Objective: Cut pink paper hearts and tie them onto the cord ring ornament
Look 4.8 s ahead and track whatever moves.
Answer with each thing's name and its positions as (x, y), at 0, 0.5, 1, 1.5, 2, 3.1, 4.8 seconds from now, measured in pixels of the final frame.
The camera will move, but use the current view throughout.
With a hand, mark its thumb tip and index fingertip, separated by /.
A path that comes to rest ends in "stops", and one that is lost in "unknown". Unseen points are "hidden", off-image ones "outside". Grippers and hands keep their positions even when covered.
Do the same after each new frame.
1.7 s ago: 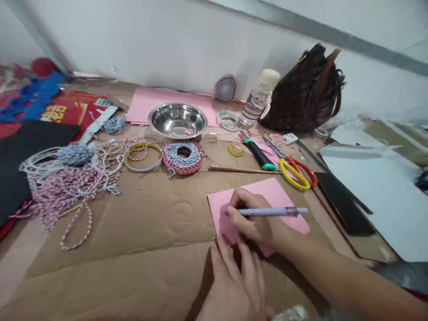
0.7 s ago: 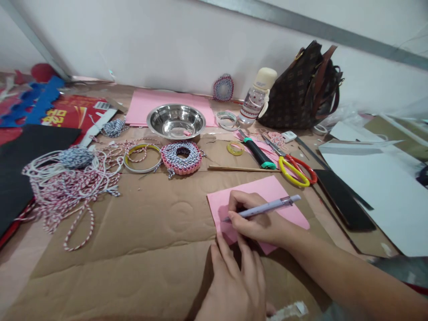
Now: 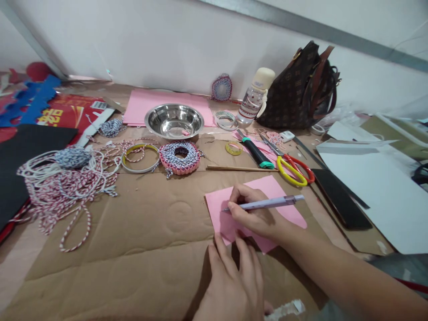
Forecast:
lavender pen: (264, 204) (262, 205) (263, 206) (267, 207) (266, 208) (323, 177) (274, 147)
notched pink paper sheet: (257, 205) (257, 205) (257, 205) (257, 205) (257, 205) (257, 205) (259, 219)
left hand: (271, 298)/(251, 248) (271, 298)/(252, 249) (269, 298)/(250, 248) (269, 297)/(251, 249) (269, 298)/(251, 249) (242, 256)/(241, 234) (231, 200)/(229, 193)
right hand: (229, 206)/(236, 210) (228, 207)/(234, 212) (228, 206)/(235, 209) (233, 208)/(238, 211) (233, 213)/(237, 216) (302, 156)/(275, 159) (266, 161)/(259, 158)

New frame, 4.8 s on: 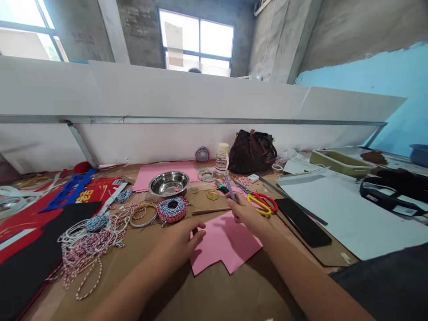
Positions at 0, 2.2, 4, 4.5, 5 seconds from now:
notched pink paper sheet: (224, 241) (199, 207) (208, 172) (199, 172) (197, 174)
red and yellow scissors: (257, 200) (236, 197) hidden hidden (216, 228)
left hand: (204, 229)/(206, 227) (182, 204)/(183, 208) (163, 187)/(166, 185) stops
right hand: (226, 199)/(225, 198) (214, 196)/(218, 196) unknown

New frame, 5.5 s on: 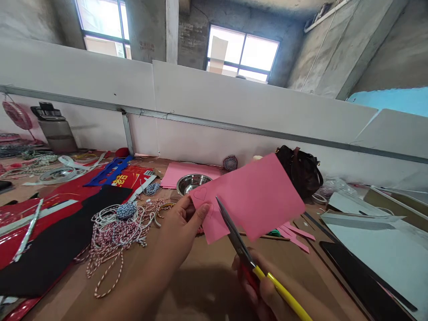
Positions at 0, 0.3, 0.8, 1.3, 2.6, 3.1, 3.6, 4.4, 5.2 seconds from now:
notched pink paper sheet: (250, 198) (251, 200) (234, 207) hidden (215, 237) (202, 175) (178, 171) (195, 179) (195, 179)
red and yellow scissors: (253, 266) (252, 263) (252, 264) hidden (220, 295) stops
small pink paper piece: hidden hidden hidden (222, 232) hidden (147, 173) (139, 170) (150, 172) (222, 228)
steel bowl: (191, 184) (191, 184) (191, 184) (191, 184) (191, 184) (191, 184) (191, 184) (192, 164) (189, 180)
left hand: (212, 202)/(210, 194) (219, 209)/(215, 199) (219, 209)/(213, 196) (228, 223)/(228, 209) unknown

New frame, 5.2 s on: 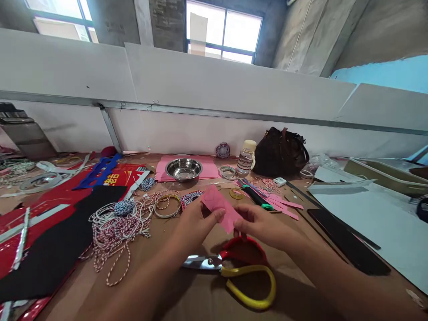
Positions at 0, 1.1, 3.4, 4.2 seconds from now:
red and yellow scissors: (226, 267) (217, 263) (248, 229) hidden
small pink paper piece: (221, 209) (216, 189) (221, 187) (221, 187)
left hand: (226, 210)/(223, 213) (208, 190)/(203, 191) (210, 186)/(204, 197) (210, 186)/(206, 198)
right hand: (229, 221)/(225, 222) (237, 276)/(217, 260) (236, 240)/(228, 231) unknown

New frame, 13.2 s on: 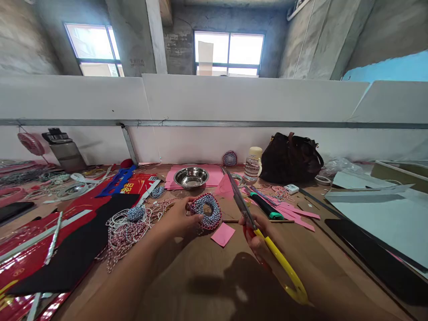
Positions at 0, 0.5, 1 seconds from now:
braided cord ring ornament: (206, 211) (202, 185) (203, 194)
left hand: (203, 216)/(199, 201) (196, 193)/(191, 191) (196, 194)/(191, 193)

